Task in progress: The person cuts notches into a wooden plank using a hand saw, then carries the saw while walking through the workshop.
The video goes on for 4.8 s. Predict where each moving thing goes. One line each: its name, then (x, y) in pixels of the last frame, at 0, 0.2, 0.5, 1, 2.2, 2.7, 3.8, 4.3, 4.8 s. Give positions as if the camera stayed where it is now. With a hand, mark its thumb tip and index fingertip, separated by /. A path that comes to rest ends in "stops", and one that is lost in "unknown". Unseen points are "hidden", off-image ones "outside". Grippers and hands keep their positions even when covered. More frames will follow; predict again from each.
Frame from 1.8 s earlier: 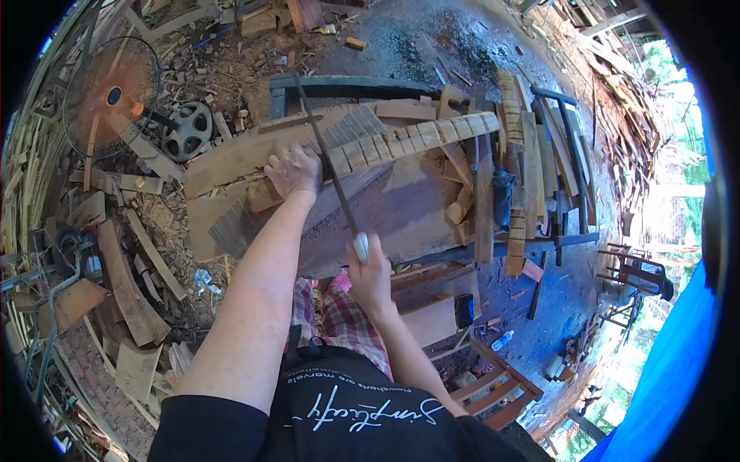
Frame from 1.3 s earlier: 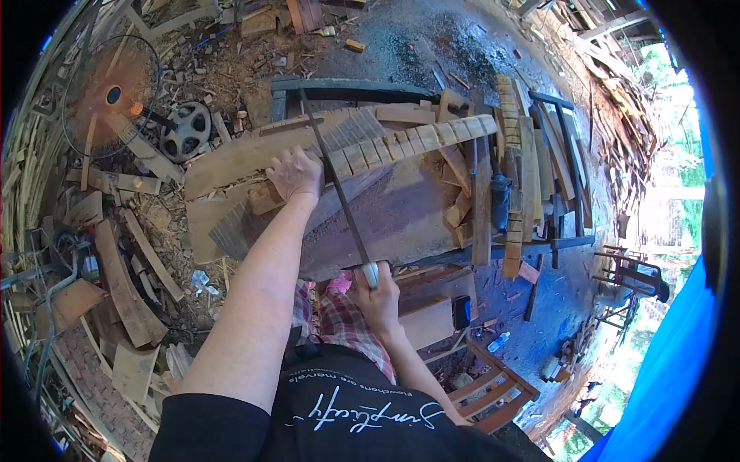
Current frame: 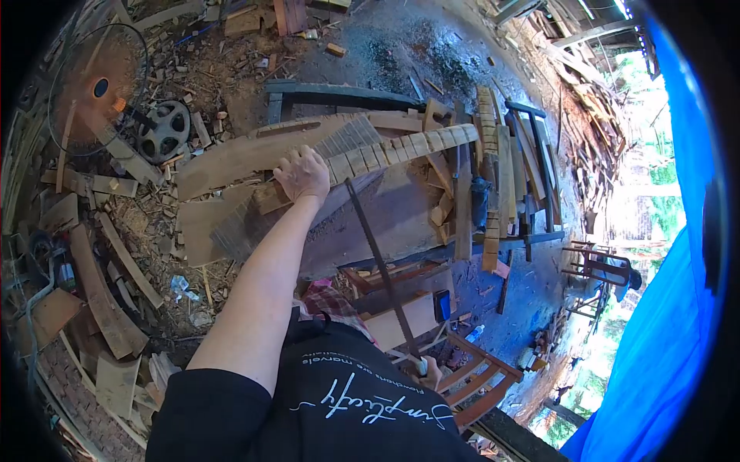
hand saw: (387, 281) (393, 245) (366, 228) (368, 207) (355, 211) (343, 182) (337, 156) (351, 186) (357, 198)
notched wooden plank: (372, 156) (371, 158) (370, 159) (385, 155) (392, 152) (391, 153) (389, 148) stops
left hand: (313, 155)/(305, 158) (328, 159)/(314, 160) (315, 191)/(302, 165) (335, 181)/(327, 157) (316, 158)/(304, 159) (313, 159)/(304, 153) (315, 155)/(307, 154) stops
right hand: (406, 364)/(412, 360) (400, 347)/(408, 345) (385, 320)/(392, 321) (385, 282)/(394, 283) (376, 280)/(384, 278) (366, 252)/(374, 252) (358, 217)/(368, 222) (380, 259)/(388, 256) (381, 262)/(388, 257)

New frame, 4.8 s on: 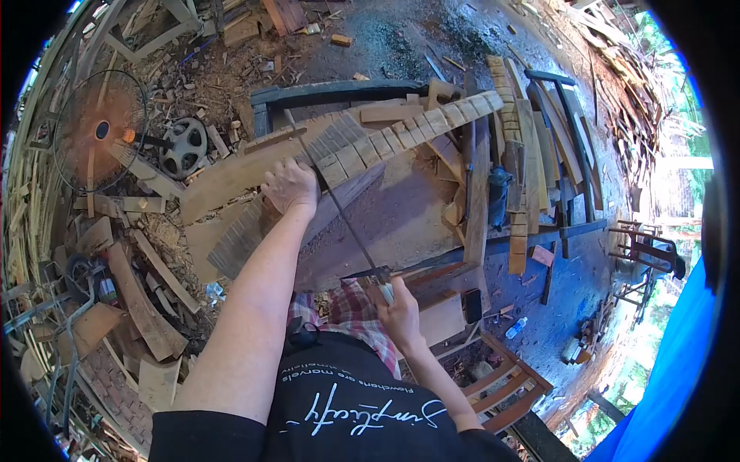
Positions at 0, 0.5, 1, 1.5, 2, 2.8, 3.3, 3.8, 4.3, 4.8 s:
hand saw: (341, 210) (340, 209) (331, 194) (321, 177) (314, 164) (324, 179) (315, 162) (310, 156) (312, 156) (320, 172)
right hand: (372, 280)/(381, 274) (369, 281)/(380, 275) (367, 272)/(377, 264) (348, 238)/(361, 235) (340, 216)/(350, 210) (354, 242)/(368, 238) (340, 220)/(354, 215) (333, 209)/(345, 201) (335, 212)/(347, 207) (350, 239)/(364, 239)

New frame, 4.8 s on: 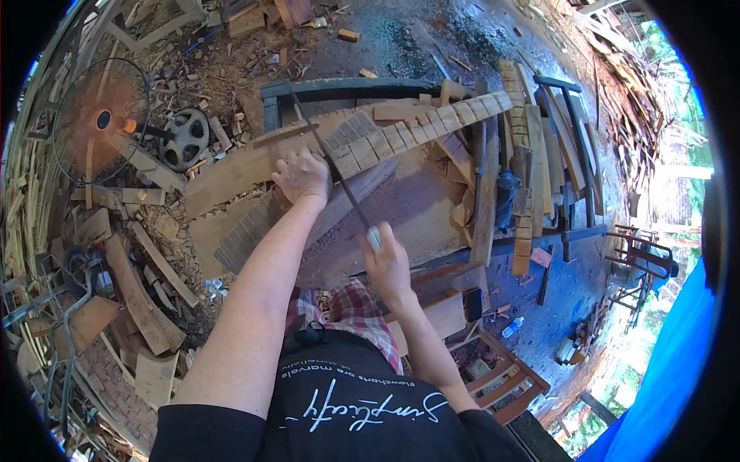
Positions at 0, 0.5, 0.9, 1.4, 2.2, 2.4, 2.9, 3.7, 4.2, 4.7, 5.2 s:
hand saw: (335, 170) (341, 181) (333, 167) (343, 184) (336, 169) (341, 179) (330, 160) (342, 181) (327, 154) (323, 144) (397, 283)
right hand: (364, 239)/(378, 239) (369, 260)/(382, 256) (362, 238)/(373, 234) (373, 261)/(385, 259) (361, 240)/(376, 238) (367, 251)/(381, 251) (354, 225)/(367, 220) (374, 261)/(384, 257) (351, 216)/(363, 212) (342, 199)/(354, 194) (415, 367)/(422, 363)

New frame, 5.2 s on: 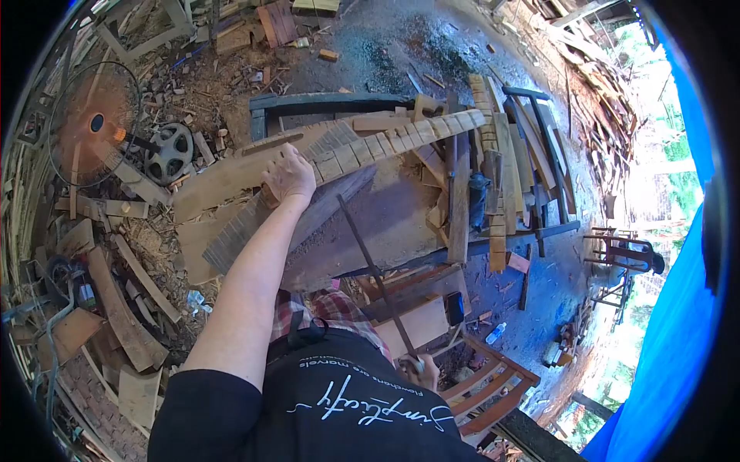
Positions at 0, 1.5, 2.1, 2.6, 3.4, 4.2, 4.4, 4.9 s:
hand saw: (379, 284) (325, 190) (377, 237) (285, 434) (237, 425) (294, 432) (306, 423) (321, 392)
left hand: (297, 158)/(290, 156) outside/(513, 446) outside outside outside outside outside outside
right hand: (403, 364)/(409, 361) (351, 292)/(362, 292) (377, 336)/(384, 340) (282, 432)/(284, 436) (215, 423)/(211, 424) (287, 434)/(289, 437) (299, 426)/(305, 426) (318, 399)/(322, 388)

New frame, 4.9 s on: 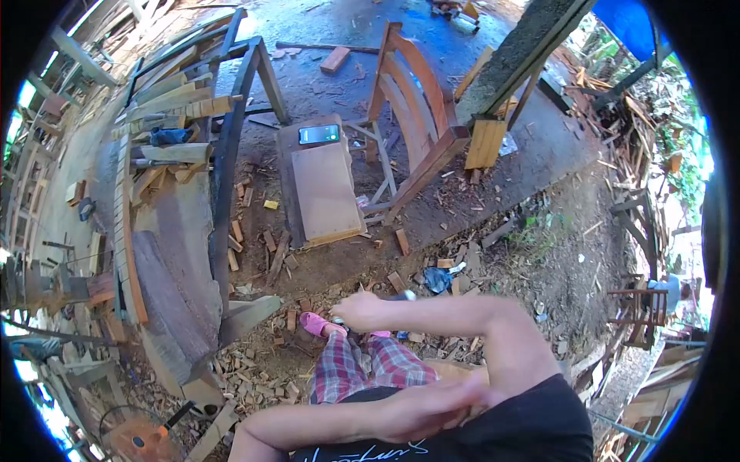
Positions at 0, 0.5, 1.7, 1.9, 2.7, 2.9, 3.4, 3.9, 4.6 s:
hand saw: (340, 320) (253, 289) (251, 239) (247, 238) (144, 339) (154, 356) (178, 431) (158, 408) (148, 386)
left hand: (482, 382)/(508, 417) (127, 344)/(196, 373) (262, 136)/(275, 134) (235, 194)/(245, 200) unknown
right hand: (348, 327)/(339, 317) (251, 338)/(244, 322) (257, 285)/(247, 286) (249, 285)/(240, 285) (204, 391)/(203, 375) (192, 405)/(189, 386) (166, 405)/(162, 398) (173, 394)/(174, 385) (160, 392)/(162, 385)

